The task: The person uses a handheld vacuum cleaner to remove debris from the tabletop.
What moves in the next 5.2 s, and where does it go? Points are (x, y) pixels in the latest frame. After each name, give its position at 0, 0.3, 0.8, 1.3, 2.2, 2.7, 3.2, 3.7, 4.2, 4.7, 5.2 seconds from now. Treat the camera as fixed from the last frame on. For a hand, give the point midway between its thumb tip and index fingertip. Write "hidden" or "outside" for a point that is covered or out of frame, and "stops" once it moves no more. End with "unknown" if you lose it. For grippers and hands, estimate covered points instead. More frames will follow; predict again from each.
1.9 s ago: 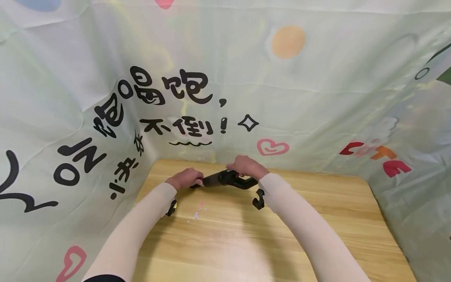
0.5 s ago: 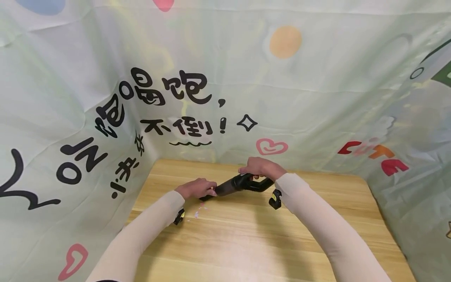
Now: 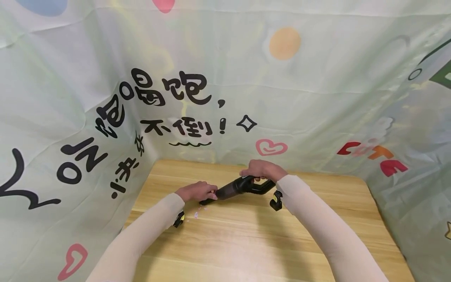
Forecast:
black handheld vacuum cleaner: (239, 186) (237, 184) (236, 185) (235, 189) (240, 191) (243, 196) (234, 191) (227, 191) (226, 193) (228, 195) (232, 194)
left hand: (219, 199) (219, 197) (219, 196) (222, 202) (223, 204) (220, 206) (214, 200) (210, 202) (209, 206) (211, 211) (215, 211)
right hand: (250, 179) (249, 176) (250, 180) (252, 185) (254, 185) (257, 190) (249, 185) (240, 185) (236, 180) (242, 182) (247, 185)

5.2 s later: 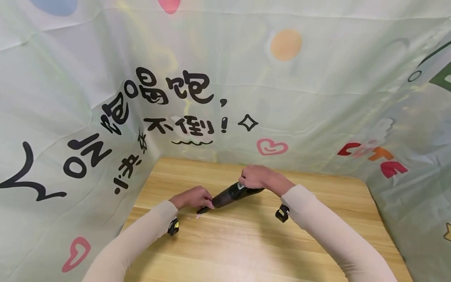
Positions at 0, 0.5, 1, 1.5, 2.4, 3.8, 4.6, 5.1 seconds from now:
black handheld vacuum cleaner: (233, 193) (234, 193) (233, 196) (231, 195) (231, 200) (234, 202) (238, 212) (244, 221)
left hand: (215, 209) (218, 209) (215, 212) (213, 208) (213, 214) (213, 214) (215, 217) (219, 220)
right hand: (248, 183) (251, 185) (250, 189) (247, 192) (248, 195) (251, 199) (256, 218) (262, 228)

